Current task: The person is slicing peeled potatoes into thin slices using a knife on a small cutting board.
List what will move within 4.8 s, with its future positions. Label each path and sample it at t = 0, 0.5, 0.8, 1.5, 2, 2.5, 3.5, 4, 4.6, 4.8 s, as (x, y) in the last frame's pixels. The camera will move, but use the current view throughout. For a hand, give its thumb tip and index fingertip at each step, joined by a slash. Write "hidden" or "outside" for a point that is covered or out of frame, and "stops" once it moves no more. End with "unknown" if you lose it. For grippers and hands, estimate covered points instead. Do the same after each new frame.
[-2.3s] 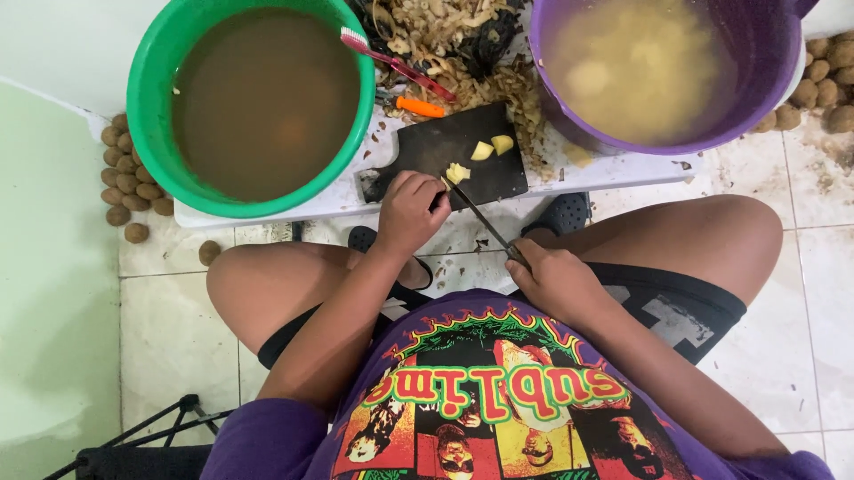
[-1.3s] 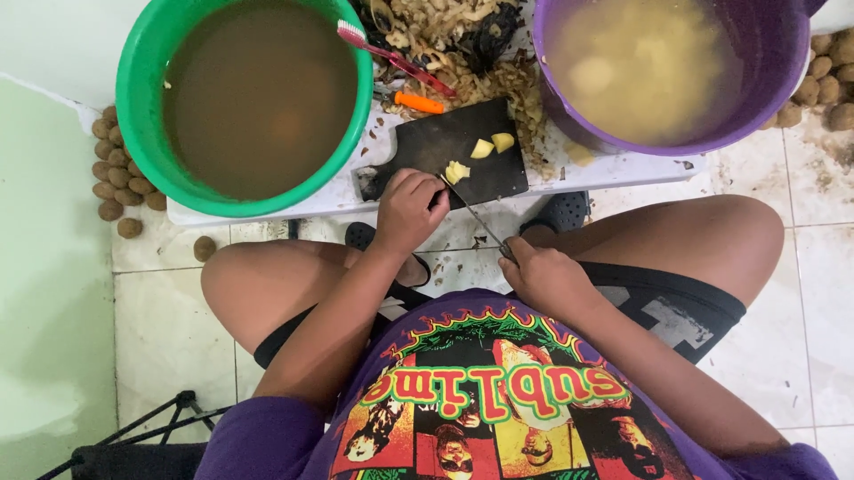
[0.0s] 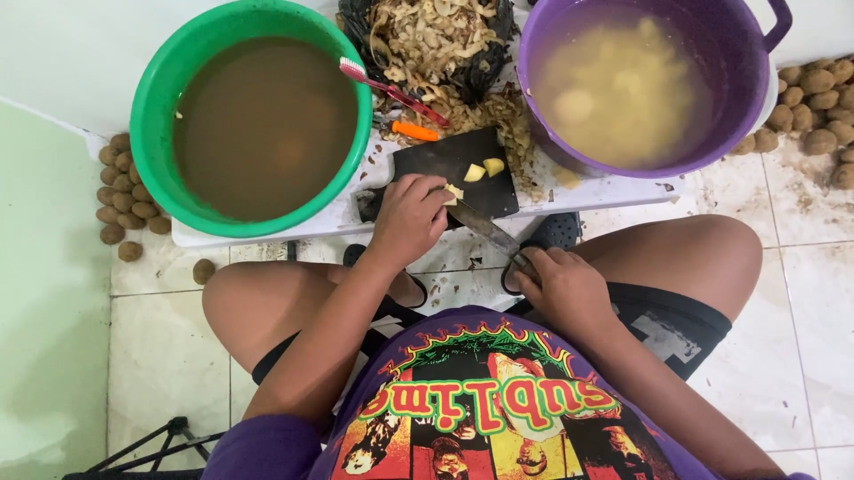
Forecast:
kitchen knife: (491, 233) (503, 232) (508, 227) (499, 230) (498, 234) (492, 234) (502, 224) (525, 195) (510, 202) (498, 207)
bunch of potato slices: (452, 195) (448, 194) (448, 196) (445, 200) (452, 204) (454, 202) (633, 20) hidden hidden hidden
peeled potato chunk: (474, 173) (474, 173) (474, 173) (474, 173) (474, 173) (474, 173) (474, 173) (474, 176) (446, 195) (442, 200)
left hand: (444, 207)/(452, 196) (432, 210)/(438, 207) (439, 206)/(447, 182) (440, 207)/(450, 190) (439, 213)/(457, 200) (445, 207)/(457, 194) (485, 135)/(478, 98) (473, 191)/(473, 160) (441, 206)/(454, 180) (436, 211)/(451, 189)
right hand: (517, 276)/(527, 255) (529, 281)/(538, 263) (545, 263)/(543, 261) (530, 254)/(531, 250) (526, 253)/(526, 253) (521, 254)/(518, 256) (533, 252)/(530, 253) (546, 233)/(541, 230) (530, 240)/(533, 231) (518, 249)/(525, 236)

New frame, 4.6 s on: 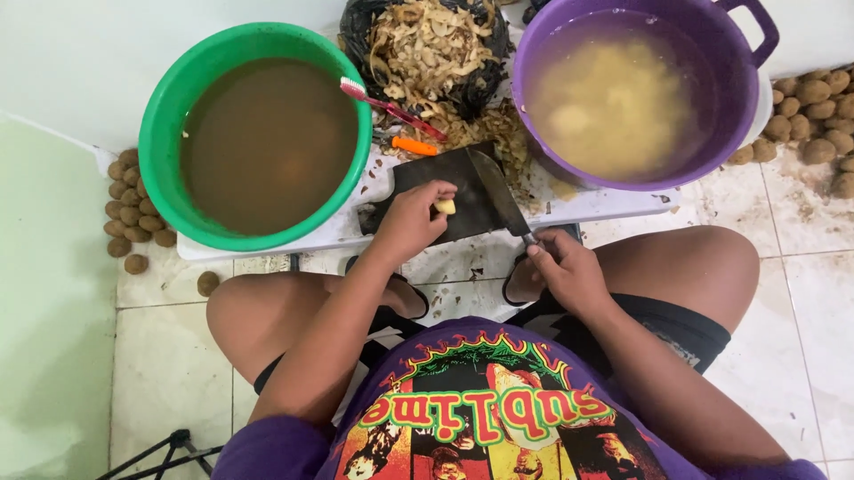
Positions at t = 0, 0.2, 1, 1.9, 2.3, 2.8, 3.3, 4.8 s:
kitchen knife: (508, 211) (497, 216) (482, 240) (487, 244) (487, 245) (479, 239) (489, 241) (485, 245)
left hand: (440, 217)/(452, 191) (436, 222)/(450, 200) (441, 214)/(443, 205) stops
right hand: (529, 248)/(532, 239) (517, 257)/(524, 244) (505, 275)/(506, 251) (513, 287)/(521, 263) (516, 288)/(523, 268) (500, 275)/(509, 262) (514, 283)/(523, 268) (512, 284)/(516, 265)

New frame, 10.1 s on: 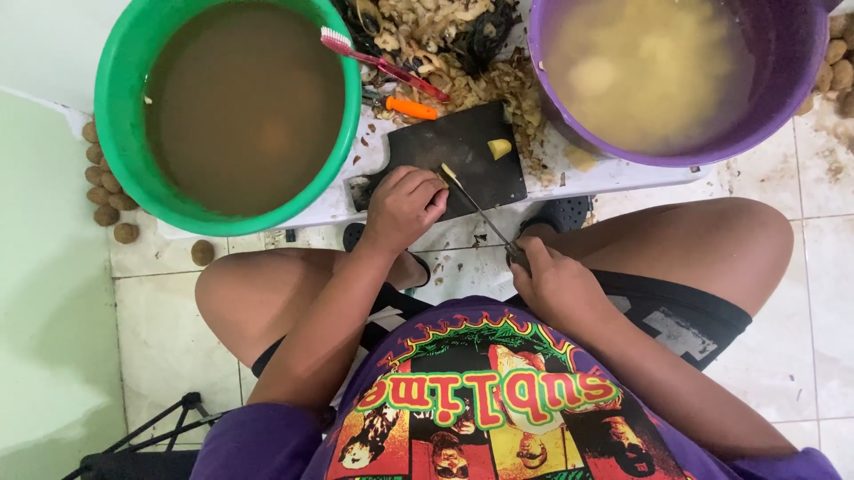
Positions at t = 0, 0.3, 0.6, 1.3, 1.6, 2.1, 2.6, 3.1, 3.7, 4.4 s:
kitchen knife: (492, 225) (488, 228) (489, 230) (484, 225) (493, 223) (498, 215) (502, 201) (502, 196) (507, 198) (512, 200)
bunch of potato slices: (450, 172) (450, 172) (450, 172) (450, 172) (450, 172) (453, 181) (460, 171) (463, 172) (476, 200) outside
left hand: (446, 182)/(441, 184) (444, 184)/(439, 184) (444, 184)/(439, 185) (446, 182)/(439, 186) (445, 184)/(441, 182) (447, 195)/(459, 156) (449, 193)/(463, 154) (454, 181)/(466, 172) (470, 212)/(470, 200) (542, 212)/(553, 136)
right hand: (518, 270)/(524, 246) (517, 273)/(525, 250) (516, 275)/(524, 252) (507, 268)/(517, 250) (517, 267)/(525, 246) (523, 254)/(530, 230) (536, 244)/(536, 214) (534, 243)/(538, 212) (535, 240)/(540, 212) (529, 247)/(536, 220)

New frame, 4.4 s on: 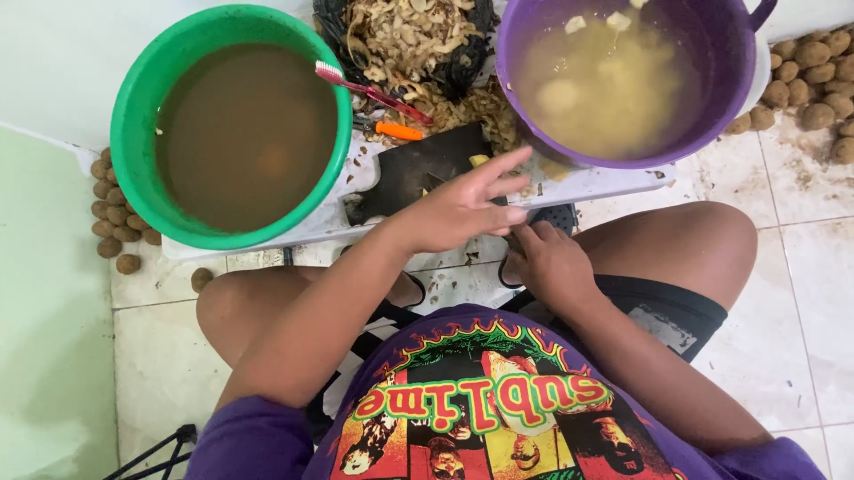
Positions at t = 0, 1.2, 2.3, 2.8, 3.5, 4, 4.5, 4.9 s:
kitchen knife: (496, 213) (469, 232) (472, 232) (474, 235) (474, 237) (463, 226) (474, 231) (479, 232)
left hand: (519, 216)/(526, 150) (426, 202)/(428, 200) (428, 201)/(431, 187) (427, 203)/(433, 184) (424, 203)/(426, 199) (426, 200)/(426, 196) (432, 201)/(430, 195) (435, 200)/(430, 193)
right hand: (514, 257)/(520, 231) (494, 269)/(496, 244) (491, 271)/(498, 251) (500, 277)/(508, 256) (504, 282)/(511, 262) (488, 264)/(495, 246) (499, 273)/(506, 255) (510, 274)/(512, 254)

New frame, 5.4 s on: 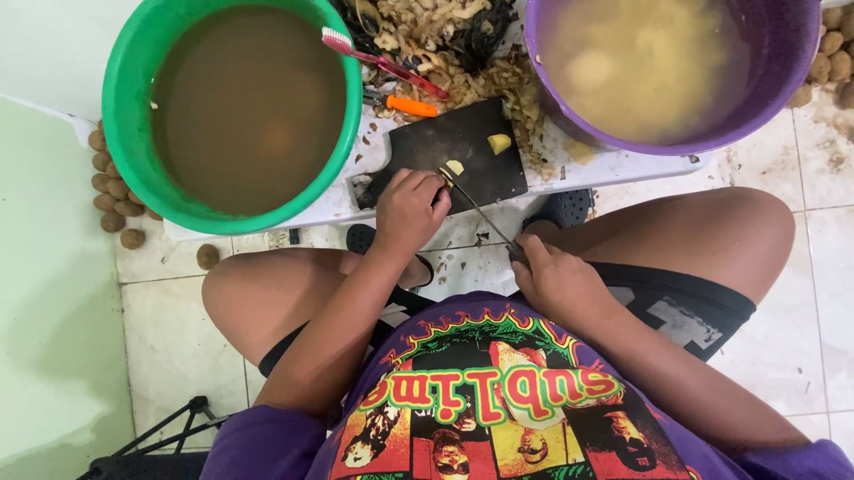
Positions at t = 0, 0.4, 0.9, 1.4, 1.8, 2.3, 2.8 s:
left hand: (443, 187)/(443, 183) (444, 185)/(444, 182) (447, 184)/(445, 184) (444, 188)/(444, 186) (444, 189)/(445, 187) (444, 182)/(443, 179) (428, 182)/(432, 165)
right hand: (518, 267)/(524, 246) (516, 266)/(522, 247) (515, 263)/(519, 243) (513, 264)/(517, 245) (512, 266)/(518, 249) (529, 272)/(535, 249) (534, 262)/(538, 234)

